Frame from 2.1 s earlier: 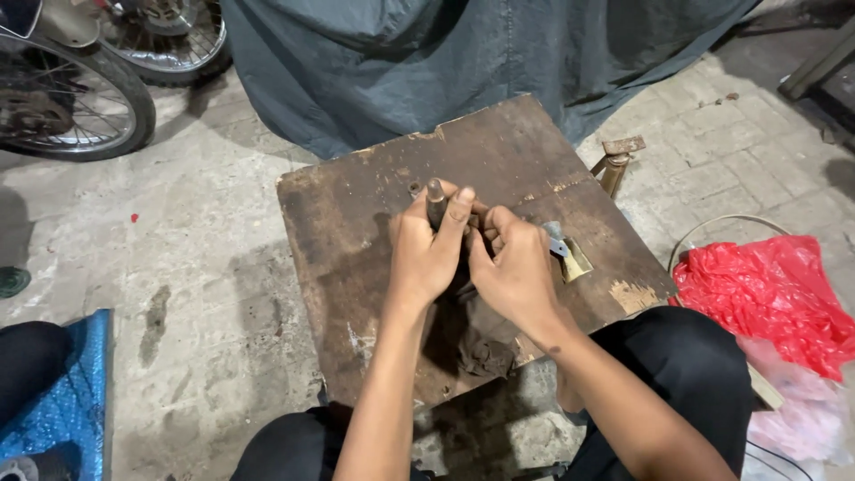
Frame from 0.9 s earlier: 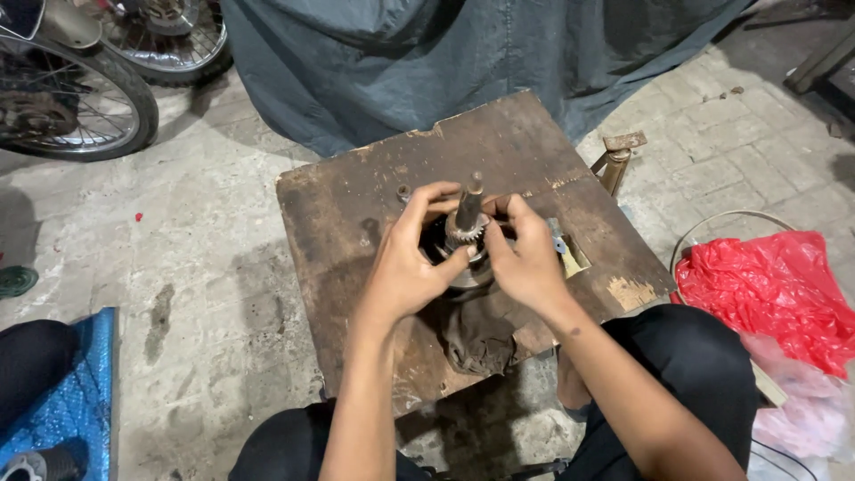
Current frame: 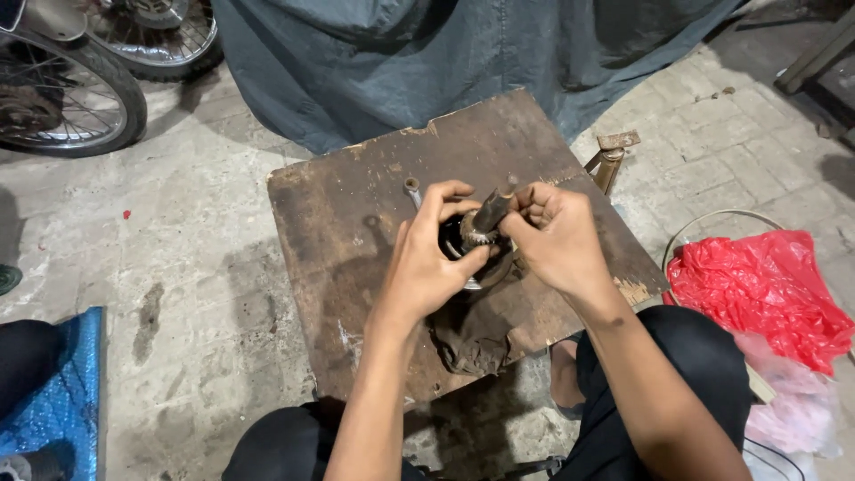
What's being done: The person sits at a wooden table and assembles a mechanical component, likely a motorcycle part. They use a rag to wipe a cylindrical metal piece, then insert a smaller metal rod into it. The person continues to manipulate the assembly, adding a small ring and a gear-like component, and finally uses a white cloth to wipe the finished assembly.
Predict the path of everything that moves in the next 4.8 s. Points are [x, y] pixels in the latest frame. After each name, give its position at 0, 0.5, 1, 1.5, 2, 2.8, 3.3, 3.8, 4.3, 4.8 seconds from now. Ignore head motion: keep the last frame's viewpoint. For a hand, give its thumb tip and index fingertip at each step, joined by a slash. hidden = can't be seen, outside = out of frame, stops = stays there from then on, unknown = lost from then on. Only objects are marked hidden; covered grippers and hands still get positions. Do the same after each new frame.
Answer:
left hand: [484, 255]/[471, 194] [479, 248]/[462, 197] [475, 243]/[454, 201] [490, 262]/[470, 214] [491, 254]/[469, 237] stops
right hand: [509, 218]/[502, 218] [495, 209]/[490, 209] [492, 219]/[485, 219] [494, 231]/[487, 222] [494, 231]/[484, 228] [494, 229]/[486, 226] [493, 226]/[484, 221] [491, 228]/[476, 223] [497, 227]/[493, 225] [494, 224]/[485, 218]

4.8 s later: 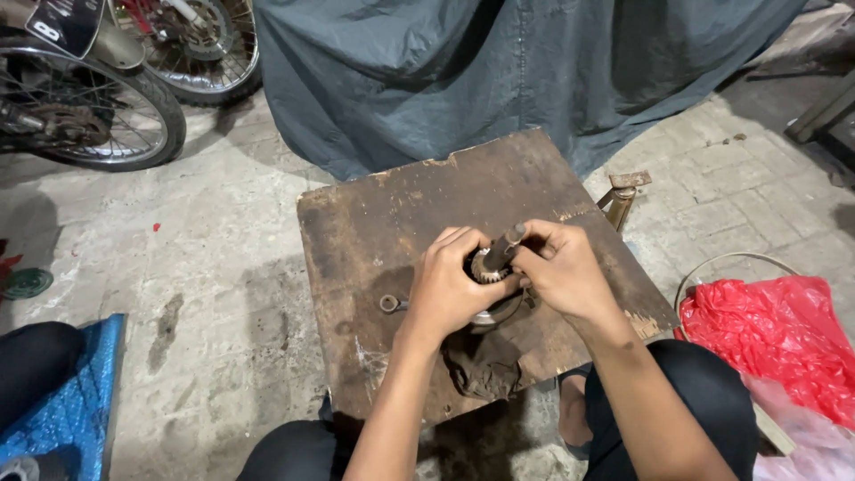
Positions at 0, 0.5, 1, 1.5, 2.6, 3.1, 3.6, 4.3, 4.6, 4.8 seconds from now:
right hand: [513, 257]/[505, 250] [518, 268]/[511, 259] [509, 258]/[509, 249] [508, 264]/[504, 254] [505, 262]/[499, 254] [509, 267]/[507, 263] [523, 276]/[522, 272] [528, 270]/[523, 261] [519, 265]/[522, 249] [525, 257]/[530, 243]

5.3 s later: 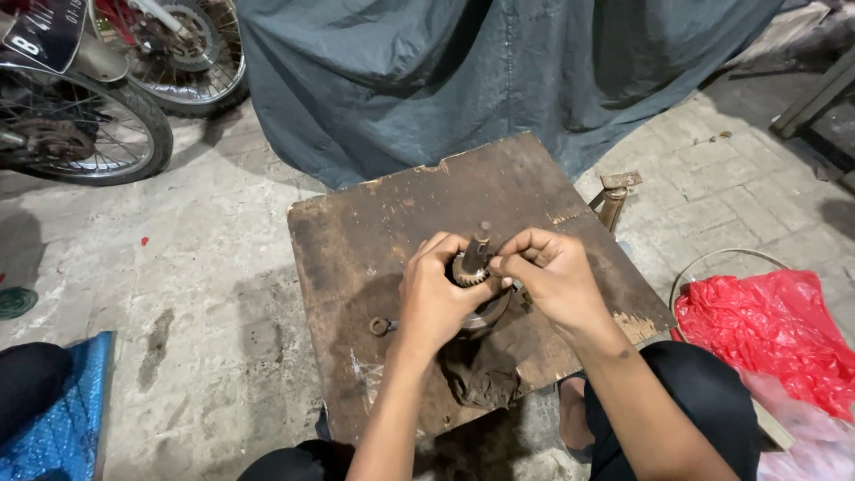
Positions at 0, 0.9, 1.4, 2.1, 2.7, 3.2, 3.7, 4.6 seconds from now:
metal crankshaft with gear and connecting rod: [472, 286] [472, 279] [470, 281] [473, 282] [471, 284] [477, 289] [484, 288] [492, 292]
left hand: [504, 281]/[477, 267] [486, 263]/[474, 259] [487, 262]/[473, 258] [494, 268]/[474, 259] [492, 271]/[475, 262] [490, 281]/[480, 266] [491, 285]/[482, 266] [514, 295]/[495, 270]
right hand: [499, 265]/[498, 258] [497, 256]/[497, 253] [489, 255]/[494, 251] [494, 260]/[499, 255] [489, 269]/[494, 260] [496, 261]/[496, 254] [501, 265]/[502, 256] [515, 281]/[515, 271]

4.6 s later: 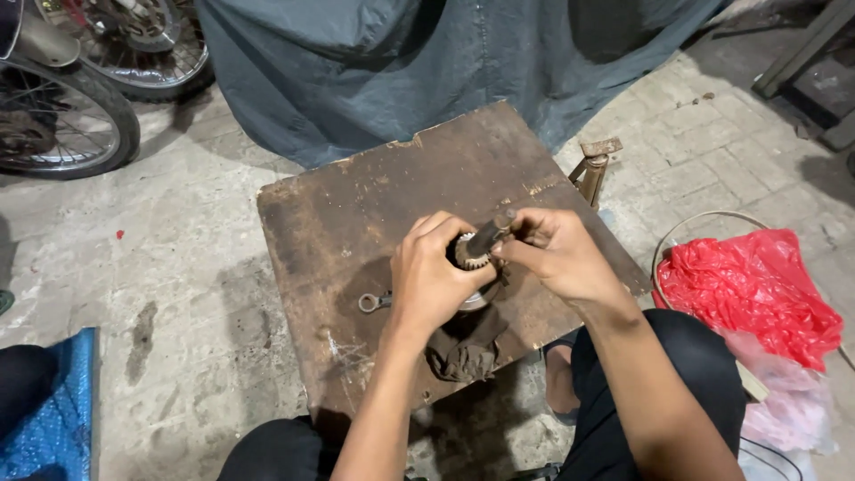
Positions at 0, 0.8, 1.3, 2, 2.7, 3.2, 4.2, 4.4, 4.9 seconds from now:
metal crankshaft with gear and connecting rod: [472, 265] [458, 269] [448, 273] [442, 271] [452, 274] [456, 260] [456, 255] [455, 258] [445, 255]
left hand: [494, 267]/[473, 243] [487, 268]/[465, 248] [476, 272]/[460, 250] [466, 262]/[439, 253] [485, 269]/[453, 236] [480, 252]/[454, 235] [473, 239]/[450, 233] [472, 241]/[449, 234] [467, 235]/[439, 231]
right hand: [494, 252]/[494, 242] [479, 253]/[483, 247] [465, 249]/[468, 256] [474, 247]/[474, 229] [482, 226]/[482, 222] [476, 232]/[472, 227] [506, 217]/[506, 212] [509, 226]/[507, 210] [534, 246]/[525, 237]

